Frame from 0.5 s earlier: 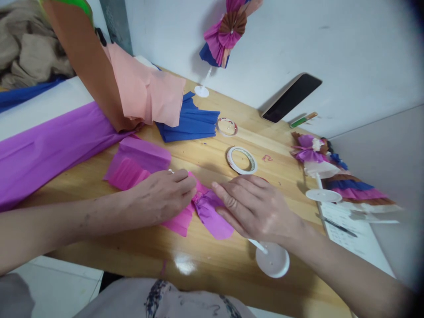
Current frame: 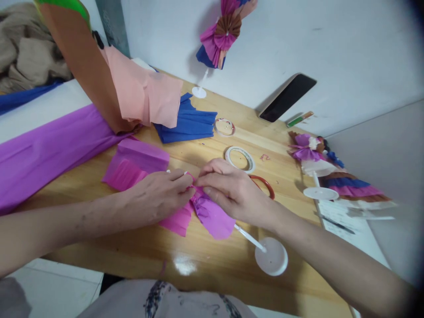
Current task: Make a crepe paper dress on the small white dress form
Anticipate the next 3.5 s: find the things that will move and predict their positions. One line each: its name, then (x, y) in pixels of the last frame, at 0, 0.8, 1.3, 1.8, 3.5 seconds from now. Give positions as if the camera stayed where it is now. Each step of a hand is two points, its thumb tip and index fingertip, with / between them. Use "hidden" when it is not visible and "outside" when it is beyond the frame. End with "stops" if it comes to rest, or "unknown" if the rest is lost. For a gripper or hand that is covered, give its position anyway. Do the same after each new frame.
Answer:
right hand: (205, 187)/(195, 191) (195, 169)/(188, 175) (208, 194)/(201, 203) (203, 197)/(201, 206) (214, 205)/(204, 204)

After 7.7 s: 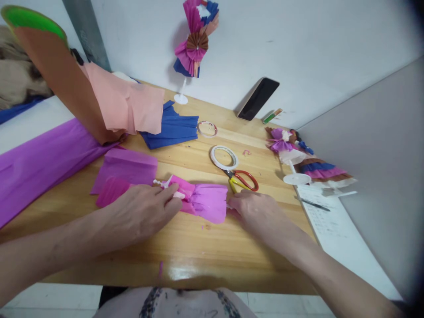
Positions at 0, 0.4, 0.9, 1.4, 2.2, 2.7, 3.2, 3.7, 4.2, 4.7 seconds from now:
left hand: (167, 203)/(168, 212) (165, 203)/(170, 208) (165, 209)/(170, 215) (164, 203)/(170, 209) (165, 200)/(172, 201) unknown
right hand: (235, 205)/(235, 214) (237, 204)/(234, 213) (229, 206)/(232, 212) (234, 203)/(234, 213) (183, 220)/(185, 196) (187, 201)/(183, 206) (189, 196)/(188, 203) (191, 189)/(190, 195) (190, 189)/(187, 195) (188, 193)/(192, 202)

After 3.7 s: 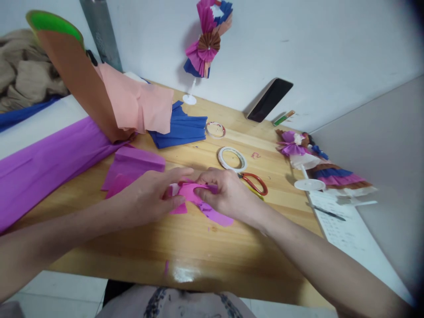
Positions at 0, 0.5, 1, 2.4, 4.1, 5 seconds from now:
small white dress form with purple skirt: (212, 208) (210, 208) (209, 199) (213, 199) (209, 200) (217, 200)
left hand: (181, 193)/(193, 176) (178, 196)/(184, 187) (182, 196)/(181, 187) (184, 184)/(181, 191) unknown
right hand: (199, 189)/(198, 196) (198, 190)/(195, 195) (196, 194)/(200, 203) (204, 182)/(198, 183) (202, 189)/(206, 197) (225, 187)/(226, 188)

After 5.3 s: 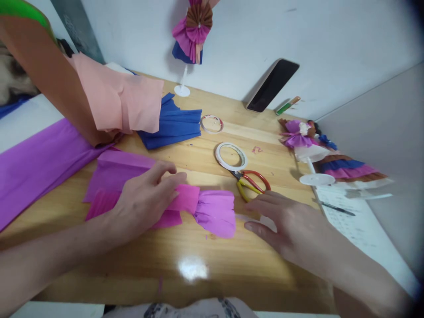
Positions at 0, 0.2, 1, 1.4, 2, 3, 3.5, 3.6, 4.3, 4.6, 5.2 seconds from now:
small white dress form with purple skirt: (213, 210) (214, 211) (212, 209) (219, 173) (204, 155) (236, 151) (236, 164) (229, 163) (239, 161) (234, 161) (232, 152)
pink crepe paper bodice piece: (186, 199) (189, 198) (191, 196) (190, 147) (202, 108) (250, 111) (244, 137) (232, 137) (247, 123) (244, 129) (243, 92)
left hand: (172, 185)/(182, 179) (181, 207)/(191, 206) (177, 208)/(199, 203) (121, 139)/(131, 116) (169, 154)/(173, 153) (234, 140)/(220, 132) (244, 174)/(240, 141) (241, 183)/(240, 142) (269, 179)/(258, 112) (262, 185)/(245, 141) (214, 119)/(213, 142)
right hand: (251, 215)/(245, 214) (248, 218)/(235, 212) (241, 215)/(243, 224) (240, 187)/(233, 192) (204, 189)/(191, 200) (217, 172)/(199, 176) (211, 178)/(205, 179) (208, 181)/(206, 184) (221, 180)/(203, 181) (216, 183)/(199, 187) (230, 201)/(211, 194)

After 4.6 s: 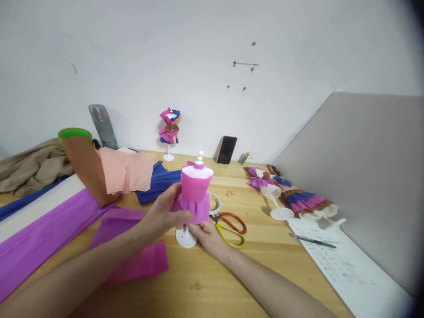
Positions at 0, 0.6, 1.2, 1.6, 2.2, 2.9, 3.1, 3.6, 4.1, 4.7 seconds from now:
small white dress form with purple skirt: (194, 205) (195, 200) (189, 216) (183, 217) (158, 265) (141, 288) (140, 291) (139, 297) (138, 304) (139, 305)
pink crepe paper bodice piece: (196, 185) (193, 167) (193, 186) (185, 181) (186, 233) (176, 259) (175, 260) (176, 265) (177, 271) (177, 272)
scissors with red and yellow handles: (228, 225) (228, 225) (228, 225) (228, 225) (226, 234) (222, 252) (212, 243) (210, 246) (209, 250) (209, 254)
left hand: (196, 214)/(195, 192) (177, 182)/(184, 194) (188, 194)/(193, 204) (189, 199)/(188, 201) (174, 249)/(174, 245) (155, 281)/(162, 279) (156, 281)/(163, 281) unknown
right hand: (188, 223)/(181, 230) (197, 235)/(186, 233) (185, 259)/(168, 259) (187, 265)/(184, 268) (227, 242)/(226, 234) (227, 293)/(205, 236) (213, 252)/(204, 239) (212, 247)/(199, 241) (210, 248)/(196, 244) (210, 245)/(198, 244)

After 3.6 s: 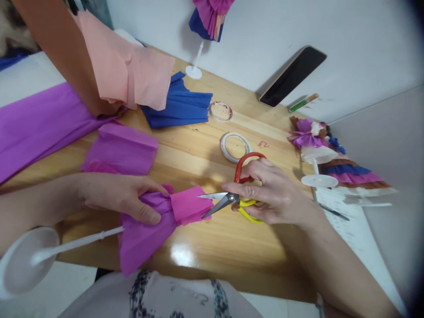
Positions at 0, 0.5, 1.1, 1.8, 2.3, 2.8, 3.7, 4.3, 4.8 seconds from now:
small white dress form with purple skirt: (146, 226) (145, 231) (146, 232) (146, 232) (145, 233) (145, 235) (158, 204) stops
pink crepe paper bodice piece: (191, 205) (191, 209) (191, 210) (194, 211) (191, 212) (192, 211) (195, 192) (202, 193) (201, 195)
scissors with red and yellow handles: (237, 194) (234, 198) (234, 202) (236, 201) (233, 203) (236, 202) (239, 190) (240, 190) (247, 191)
right hand: (238, 195)/(223, 187) (235, 196)/(218, 188) (237, 193)/(222, 189) (241, 199)/(222, 189) (239, 194)/(222, 192) (238, 195)/(225, 190) (240, 186)/(225, 180) (238, 188)/(226, 181) (242, 193)/(235, 186)

